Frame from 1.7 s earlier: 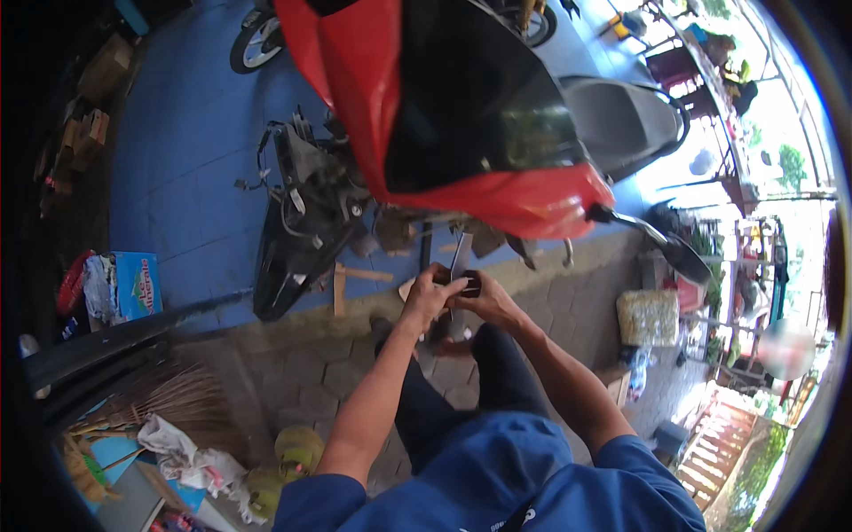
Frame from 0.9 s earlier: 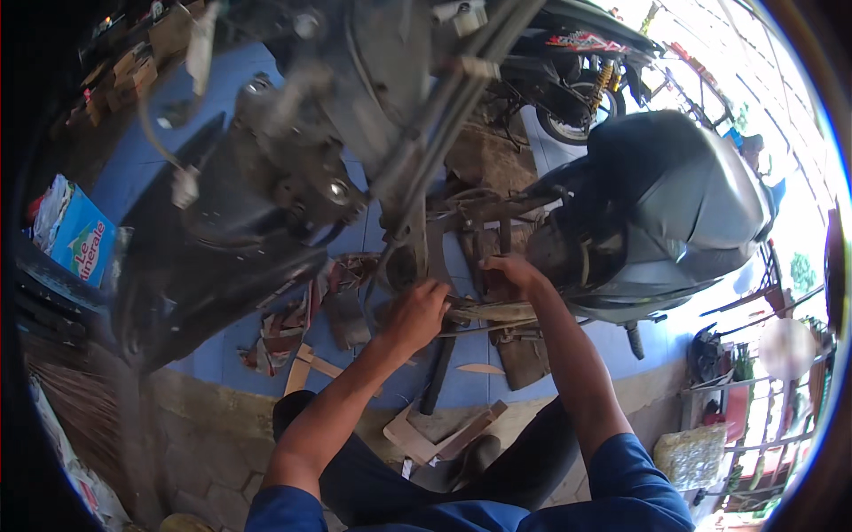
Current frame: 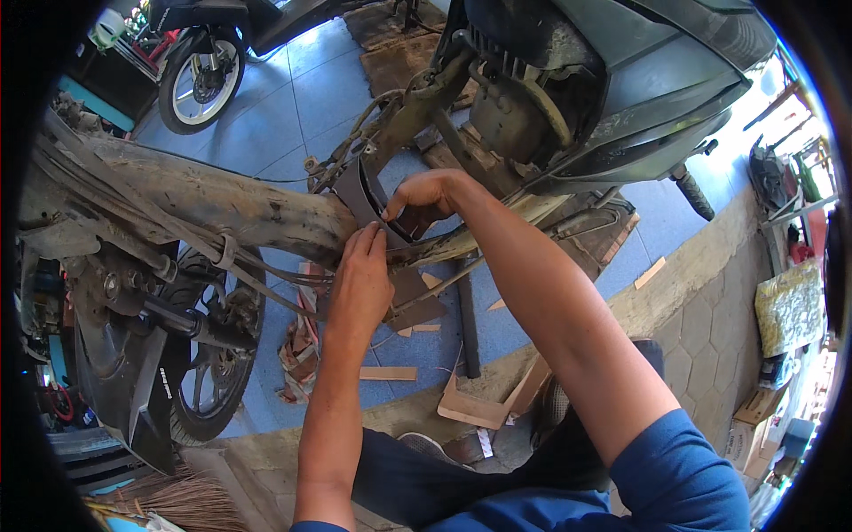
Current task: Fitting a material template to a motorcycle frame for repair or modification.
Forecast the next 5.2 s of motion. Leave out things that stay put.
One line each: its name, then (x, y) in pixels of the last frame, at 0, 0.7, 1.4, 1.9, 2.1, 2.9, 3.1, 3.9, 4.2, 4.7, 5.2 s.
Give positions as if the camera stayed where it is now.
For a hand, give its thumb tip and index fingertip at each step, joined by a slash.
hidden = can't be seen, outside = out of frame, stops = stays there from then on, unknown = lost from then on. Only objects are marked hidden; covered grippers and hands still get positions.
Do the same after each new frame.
flat dark brown cut-out plate: (363, 209) (365, 207) (360, 204) (361, 208) (359, 207) (351, 214) (354, 212) (351, 222) (356, 222) stops
curved grey metal plate: (378, 193) (381, 192) (375, 193) (372, 193) (369, 194) (358, 201) (361, 200) (357, 202) (361, 203) (366, 205) (368, 206)
left hand: (375, 266)/(378, 231) (376, 269)/(382, 227) (373, 270)/(390, 229) (394, 251)/(386, 221) (393, 249)/(382, 221) (379, 246)/(373, 221) (377, 244)/(375, 223) (364, 241)/(344, 194) (372, 235)/(351, 199) (370, 241)/(346, 207) (375, 241)/(351, 208)
right hand: (385, 217)/(389, 217) (389, 220)/(396, 220) (375, 212)/(388, 221) (373, 214)/(382, 217) (370, 215)/(376, 220) (363, 225)/(376, 221) (362, 224)/(374, 223) (357, 225)/(372, 229) (359, 227)/(374, 236) (368, 232)/(375, 235) (371, 233)/(382, 238)

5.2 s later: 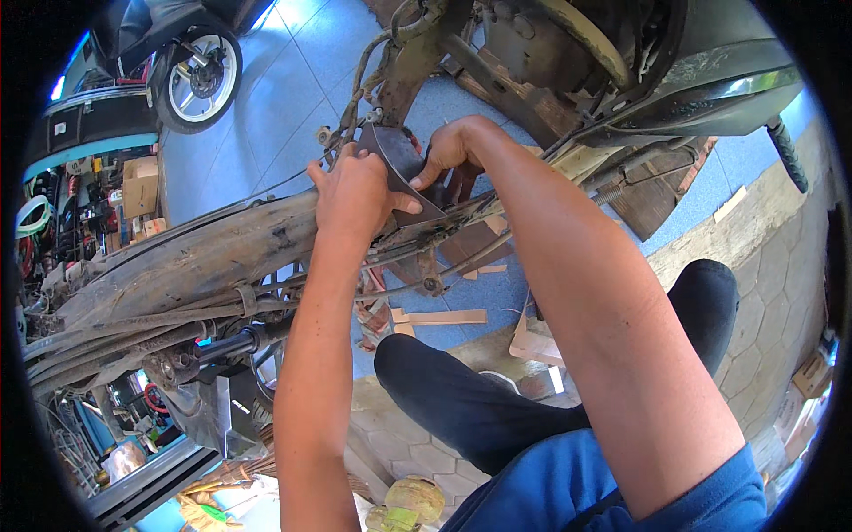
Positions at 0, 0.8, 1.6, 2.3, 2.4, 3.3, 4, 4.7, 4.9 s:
curved grey metal plate: (403, 157) (397, 155) (398, 156) (397, 154) (396, 154) (385, 145) (391, 149) stops
left hand: (412, 208)/(378, 176) (387, 160)/(363, 139) (403, 200)/(371, 155) (406, 202)/(394, 176) (404, 202)/(393, 176) (402, 202)/(400, 167) (396, 201)/(390, 166) (404, 196)/(377, 134) (402, 203)/(387, 160)
right hand: (411, 190)/(429, 183) (404, 194)/(421, 183) (409, 196)/(438, 188) (406, 196)/(435, 181) (402, 196)/(430, 181) (397, 148)/(406, 157) (399, 184)/(423, 172) (396, 185)/(427, 181) (399, 186)/(427, 178)

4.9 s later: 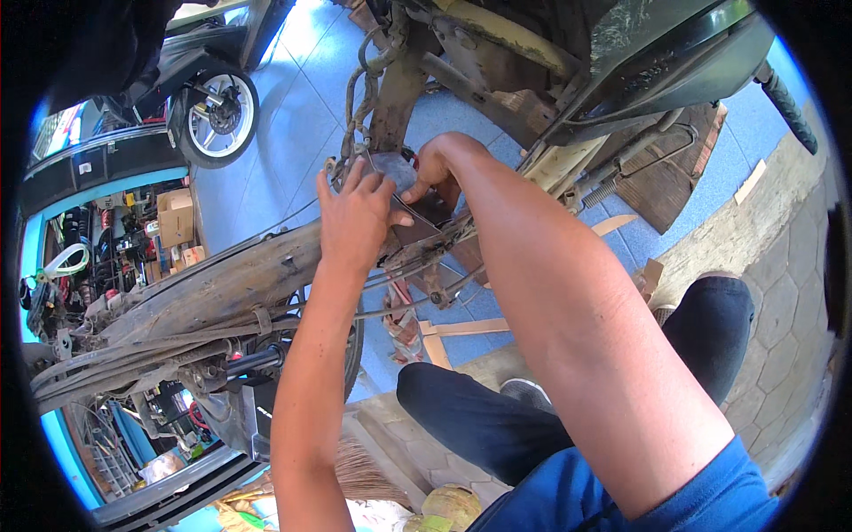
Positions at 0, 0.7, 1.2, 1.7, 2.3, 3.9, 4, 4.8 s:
flat dark brown cut-out plate: (398, 209) (410, 203) (409, 205) (417, 207) (411, 209) (414, 201) (416, 202) (427, 205)
left hand: (405, 221)/(386, 182) (433, 226)/(394, 179) (426, 225)/(372, 172) (430, 228)/(374, 174) (424, 229)/(371, 175) (428, 220)/(382, 191) (428, 221)/(381, 192) (404, 225)/(389, 204)
right hand: (405, 204)/(436, 192) (412, 192)/(440, 189) (412, 200)/(437, 195) (415, 201)/(447, 193) (412, 201)/(449, 193) (432, 224)/(461, 223) (431, 223)/(461, 222) (403, 185)/(434, 174)

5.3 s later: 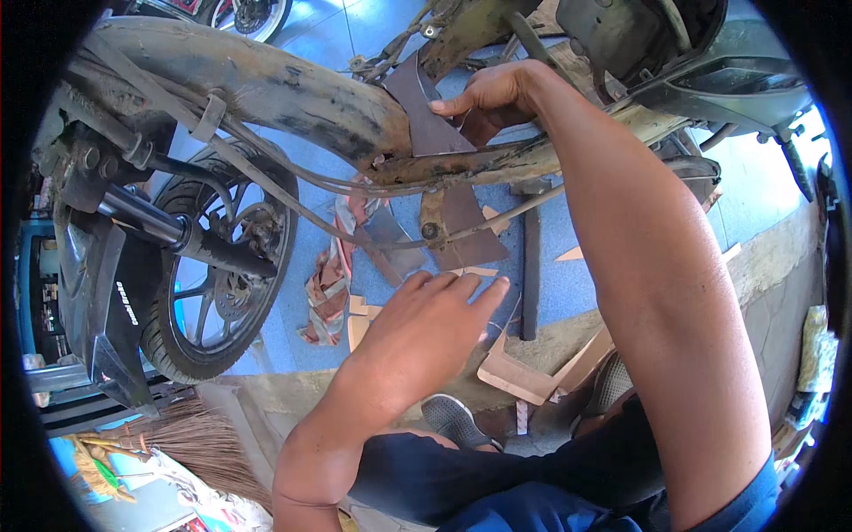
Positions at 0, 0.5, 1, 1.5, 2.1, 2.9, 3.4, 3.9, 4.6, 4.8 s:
flat dark brown cut-out plate: (425, 116) (402, 85) (426, 124) (421, 124) (418, 125) (423, 125) (417, 126) (422, 123) stops
left hand: (478, 330)/(500, 278) (472, 75)/(470, 62) (427, 64)/(412, 55) (421, 68)/(395, 55) (420, 71)/(395, 59) (417, 77)/(398, 63) (423, 74)/(405, 53) (405, 82)/(418, 63) (411, 98)/(419, 67) (417, 107)/(419, 70)
right hand: (430, 108)/(455, 122) (447, 122)/(449, 128) (431, 113)/(448, 136) (431, 113)/(454, 135) (425, 115)/(457, 139) (430, 117)/(449, 137) (429, 115)/(453, 135) (431, 112)/(442, 137) (432, 114)/(448, 134) (430, 117)/(449, 134)

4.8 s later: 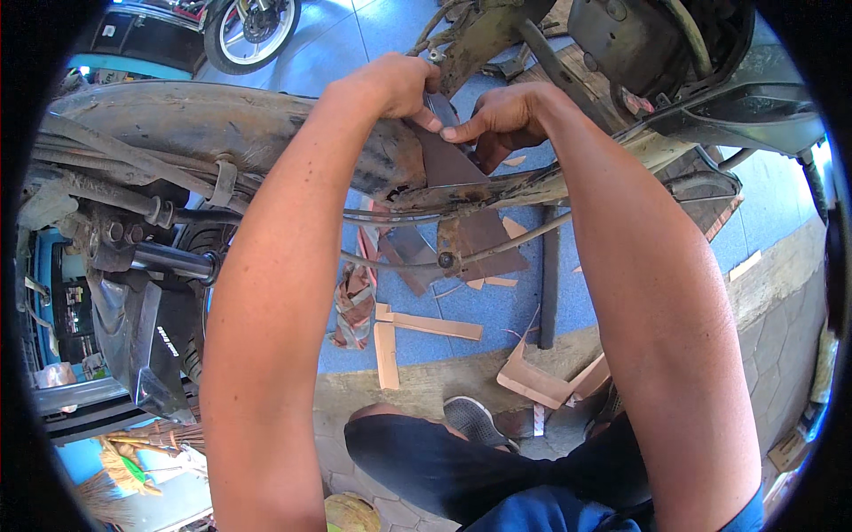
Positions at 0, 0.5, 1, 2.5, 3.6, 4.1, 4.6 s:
flat dark brown cut-out plate: (438, 149) (436, 148) (428, 143) (425, 148) (413, 148) (404, 137) (441, 147)
left hand: (429, 129)/(429, 88) (436, 124)/(432, 79) (418, 95)/(408, 73) (416, 121)/(422, 107) (404, 121)/(405, 88) (408, 165)/(399, 109) (447, 180)/(411, 104)
right hand: (443, 140)/(464, 150) (443, 140)/(455, 154) (442, 138)/(467, 149) (431, 154)/(433, 145) (443, 153)/(443, 147) (434, 156)/(439, 148) (435, 145)/(448, 149)

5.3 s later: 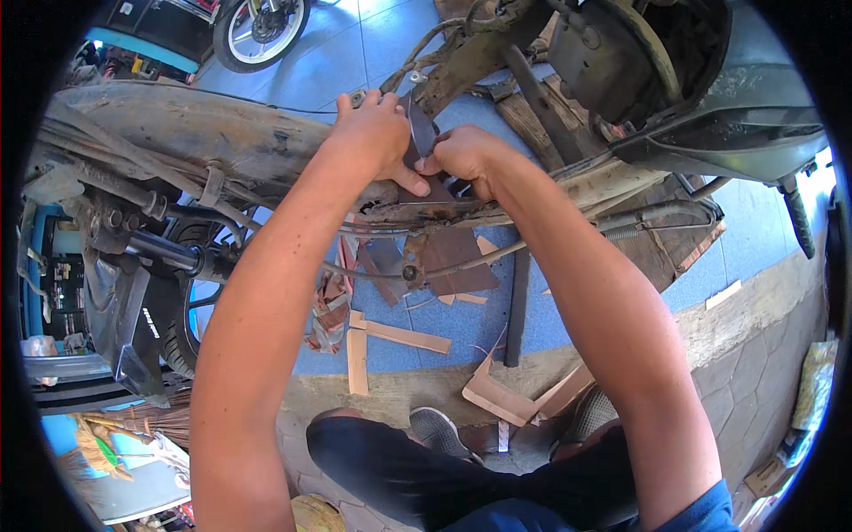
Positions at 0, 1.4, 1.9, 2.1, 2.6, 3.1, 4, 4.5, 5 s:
flat dark brown cut-out plate: (414, 162) (414, 167) (395, 161) (390, 158) (393, 157) (409, 165) stops
left hand: (415, 194)/(389, 128) (411, 201)/(394, 126) (391, 206)/(386, 118) (384, 207)/(387, 116) (387, 207)/(386, 115) (408, 199)/(389, 121) stops
right hand: (418, 166)/(423, 162) (419, 163)/(420, 171) (425, 171)/(425, 175) (410, 184)/(405, 175) (420, 173)/(414, 175) (428, 175)/(431, 175) (425, 171)/(431, 173) (424, 171)/(431, 172) (427, 169)/(438, 172)

